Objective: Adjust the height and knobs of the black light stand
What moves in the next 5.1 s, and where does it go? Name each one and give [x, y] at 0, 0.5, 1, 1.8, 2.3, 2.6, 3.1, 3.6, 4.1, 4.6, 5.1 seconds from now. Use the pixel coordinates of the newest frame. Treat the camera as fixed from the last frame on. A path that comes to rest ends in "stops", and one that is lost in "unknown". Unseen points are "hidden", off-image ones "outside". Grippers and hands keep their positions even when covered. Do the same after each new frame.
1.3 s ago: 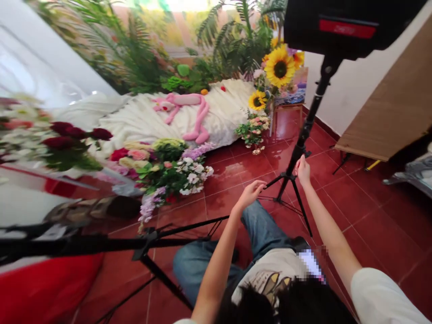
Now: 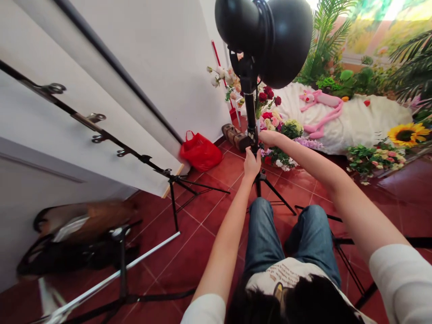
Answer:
black light stand with round lamp head: [251, 117] [251, 120] [251, 122] [250, 122] [250, 115] [248, 110] stops

